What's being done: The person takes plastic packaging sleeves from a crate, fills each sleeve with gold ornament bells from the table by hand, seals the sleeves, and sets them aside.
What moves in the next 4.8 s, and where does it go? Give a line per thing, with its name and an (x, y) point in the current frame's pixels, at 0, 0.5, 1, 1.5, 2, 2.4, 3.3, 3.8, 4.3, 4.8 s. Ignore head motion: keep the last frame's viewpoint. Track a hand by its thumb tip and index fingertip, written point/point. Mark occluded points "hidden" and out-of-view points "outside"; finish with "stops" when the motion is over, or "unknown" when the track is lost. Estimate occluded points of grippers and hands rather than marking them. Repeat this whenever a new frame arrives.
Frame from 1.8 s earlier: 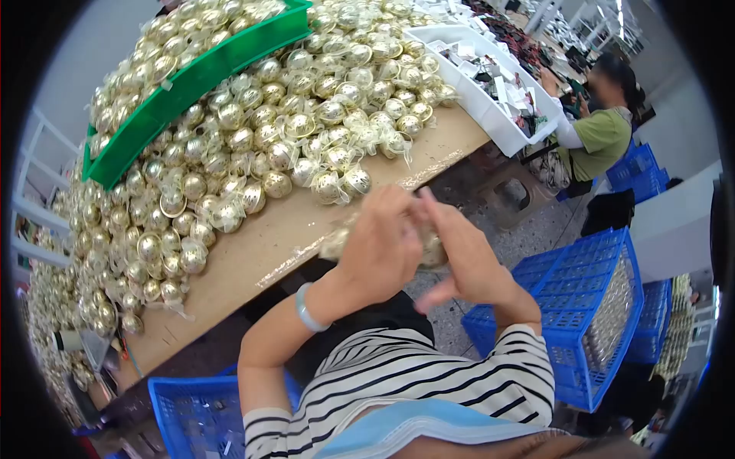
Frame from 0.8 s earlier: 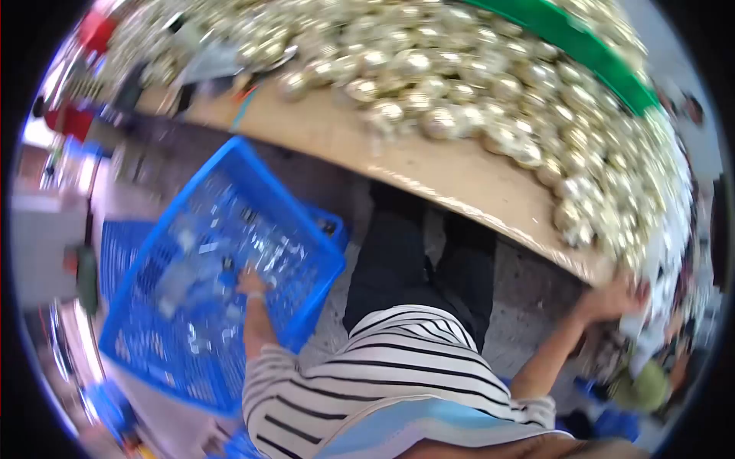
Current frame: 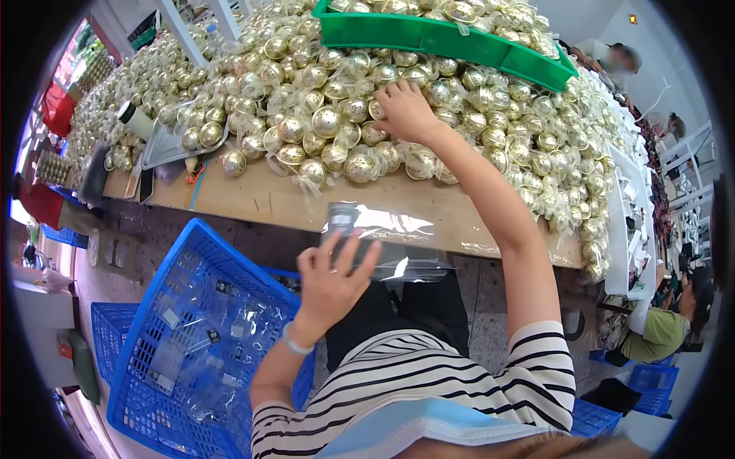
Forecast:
clear plastic sleeve: (385, 241) (413, 222) (414, 214) (423, 211) (417, 221) (419, 236) (411, 228) (412, 226) (423, 227) (421, 232)
gold ornament bell: (380, 108) (380, 115) (468, 141) (498, 182) (500, 228) (399, 230) (376, 210) (373, 207) stops
gold ornament bell: hidden hidden hidden hidden (451, 169) (451, 169) (488, 175) (510, 178) (483, 235) (458, 248)
left hand: (358, 273)/(370, 244) (387, 252)/(394, 231) (377, 199)/(353, 174) (395, 244)/(368, 201) (386, 258)/(405, 214) stops
right hand: (379, 118)/(381, 94) (376, 133)/(374, 102) (480, 151)/(470, 117) (512, 192)/(502, 158) (484, 234)/(507, 210) (409, 247)/(404, 217) (434, 178)/(434, 155) (499, 202)/(510, 165) (478, 248)/(503, 224) (462, 264)/(472, 234)

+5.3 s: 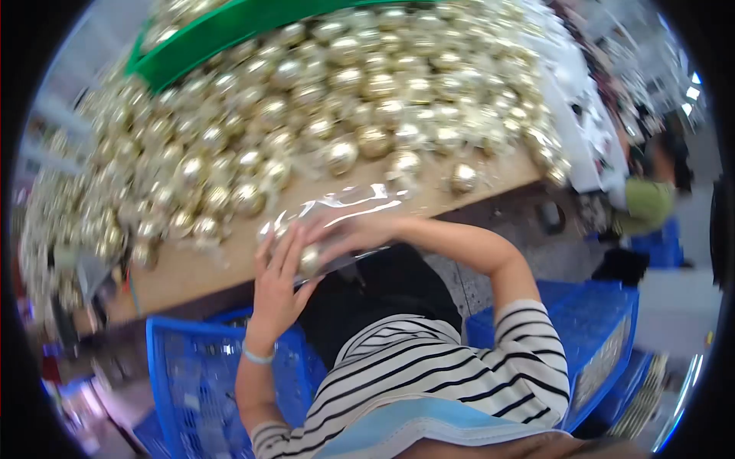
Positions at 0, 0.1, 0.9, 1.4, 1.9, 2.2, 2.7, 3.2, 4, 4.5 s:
clear plastic sleeve: (327, 233) (339, 222) (349, 209) (346, 211) (342, 214) (335, 220) (336, 219) (331, 225) (309, 239) (305, 236)
gold ornament bell: (273, 235) (275, 233) (290, 217) (288, 216) (282, 218) (281, 220) (282, 220) (264, 230) (251, 239) hidden
gold ornament bell: (308, 259) (303, 262) (310, 252) (311, 253) hidden hidden hidden (288, 261) (276, 275) hidden
gold ornament bell: hidden hidden hidden (553, 73) outside outside (393, 42) (449, 214) (343, 230) (314, 212)
left hand: (317, 279)/(302, 230) (316, 274)/(303, 226) (323, 265)/(312, 215) (323, 264)/(312, 215) (326, 265)/(311, 215) (323, 265)/(309, 217) (322, 264)/(308, 215) (302, 275)/(291, 227) (294, 284)/(277, 235) unknown
right hand: (323, 268)/(300, 248) (313, 268)/(293, 243) (533, 101)/(554, 106) (548, 67)/(557, 61) outside (358, 4)/outside (384, 61)/(381, 30) (433, 228)/(456, 192) (360, 246)/(344, 208) (338, 226)/(318, 200)

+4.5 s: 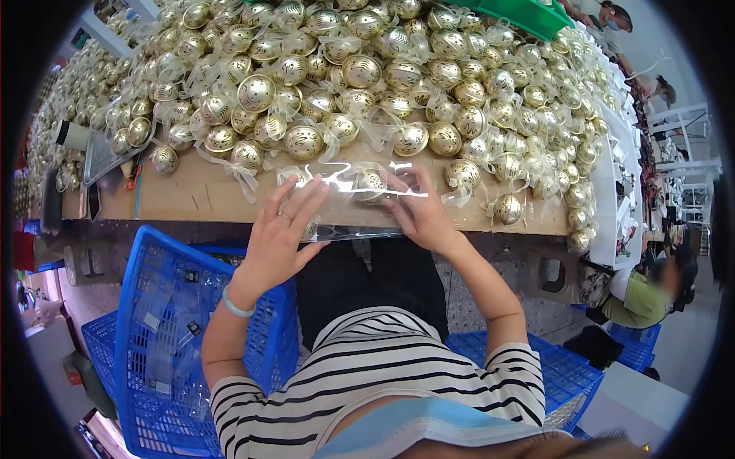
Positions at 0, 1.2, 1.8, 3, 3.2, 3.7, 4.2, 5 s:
clear plastic sleeve: (350, 202) (346, 199) (345, 197) (351, 200) (368, 196) (389, 203) (399, 204) (391, 197)
gold ornament bell: hidden (293, 184) (291, 182) (296, 182) (305, 182) (332, 179) stops
gold ornament bell: (369, 182) (343, 180) (332, 182) (332, 184) (340, 179) (369, 181) stops
gold ornament bell: (339, 129) (339, 129) (339, 129) (349, 218) (346, 221) (366, 225) stops
gold ornament bell: (506, 209) (506, 209) (506, 209) (506, 209) (506, 209) (511, 208) (468, 221) (403, 182)
right hand: (386, 205)/(379, 173) (357, 187)/(358, 174) (388, 147)/(367, 127) (372, 237)/(352, 204) (364, 229)/(348, 196) (507, 226)/(518, 202) (456, 234)/(487, 204) (437, 227)/(450, 198)

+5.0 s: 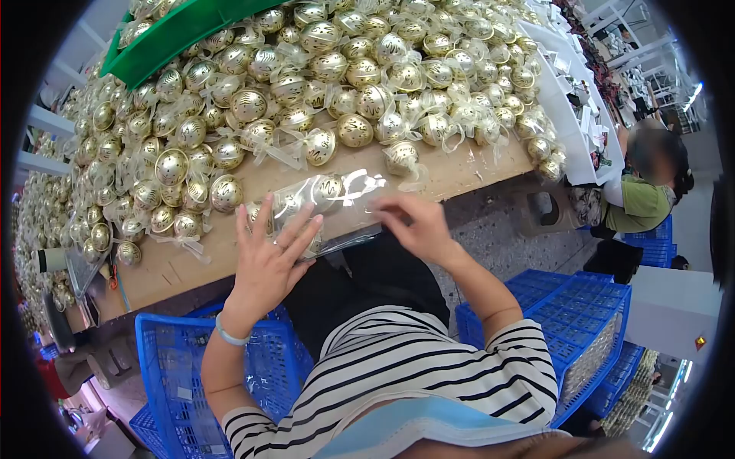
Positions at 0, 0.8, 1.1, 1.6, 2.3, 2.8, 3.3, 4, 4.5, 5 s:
clear plastic sleeve: (318, 211) (328, 207) (324, 211) (312, 215) (277, 229) (288, 219) (278, 222) (267, 237) (292, 259) (257, 258)
gold ornament bell: (401, 157) (411, 183) (387, 197) (330, 228) hidden hidden hidden hidden hidden hidden
left hand: (306, 264)/(321, 219) (308, 263)/(319, 218) (309, 261)/(323, 209) (307, 257)/(313, 203) (306, 270)/(247, 235) (309, 249)/(262, 236) (302, 251)/(250, 232) (246, 246)/(202, 228) (275, 273)/(244, 286) (276, 299)/(273, 354)
right hand: (379, 219)/(380, 187) (411, 199)/(414, 154) (386, 220)/(389, 170) (355, 233)/(341, 209) (331, 245)/(297, 218) (288, 180)/(297, 158) (305, 218)/(277, 173) (305, 255)/(268, 212) (332, 269)/(326, 248) (320, 265)/(324, 250)

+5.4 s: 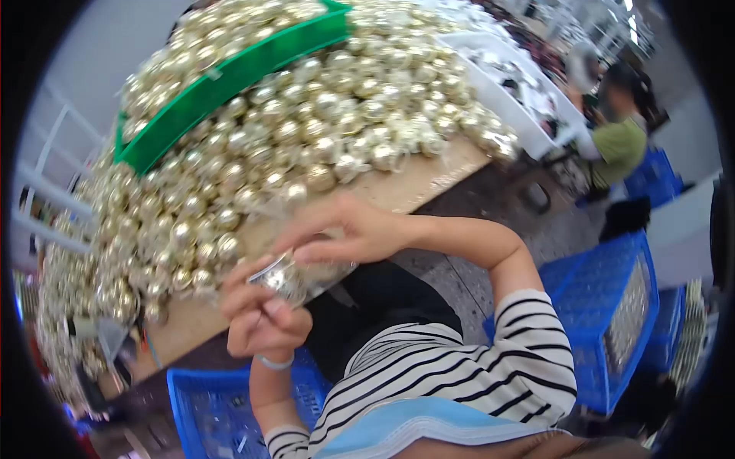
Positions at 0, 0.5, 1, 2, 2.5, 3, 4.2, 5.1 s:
clear plastic sleeve: (293, 270) (408, 188) (505, 125) (483, 135) stops
clear plastic sleeve: hidden hidden hidden (258, 369) (290, 267) (297, 262) (288, 260) (299, 254)
gold ornament bell: hidden hidden hidden hidden (226, 133) (316, 173) (339, 214) (258, 264)
left hand: (276, 291)/(253, 309) (418, 209)/(387, 185) (263, 407)/(254, 416) (265, 410)/(239, 383) (301, 307)/(277, 274) (253, 269)/(243, 251) (286, 301)/(264, 263) (294, 300)/(274, 261)
right hand: (302, 259)/(281, 235) (425, 210)/(432, 154) (520, 117)/(546, 124) (197, 184)/(181, 163) (223, 117)/(219, 117) (329, 182)/(310, 153) (351, 235)/(340, 202) (329, 246)/(311, 242)

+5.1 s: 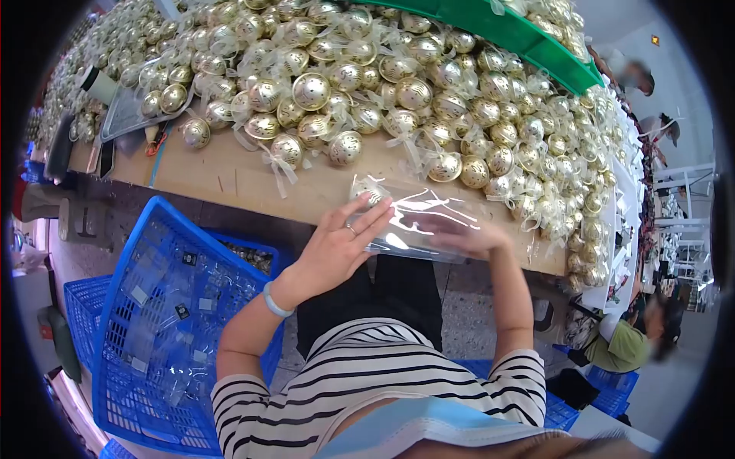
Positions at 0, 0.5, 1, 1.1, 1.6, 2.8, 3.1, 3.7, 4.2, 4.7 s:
clear plastic sleeve: (411, 220) (402, 233) (404, 222) (406, 221) (404, 220) (415, 222) (411, 221) (410, 218) (408, 219) (422, 221)
gold ornament bell: (286, 150) (279, 150) (423, 149) (413, 166) (414, 163) (414, 163) (414, 163) (414, 163) (419, 158) (456, 243)
gold ornament bell: hidden hidden hidden hidden (341, 66) (412, 235) (379, 235) (378, 234) (370, 234) (380, 231)
right hand: (437, 236)/(423, 217) (291, 167)/(262, 145) (420, 157)/(405, 132) (416, 171)/(400, 151) (339, 76)/(339, 57) (421, 253)/(411, 214) (394, 246)/(382, 213) (459, 187)/(457, 164) (432, 184)/(420, 149) (460, 260)/(467, 227)

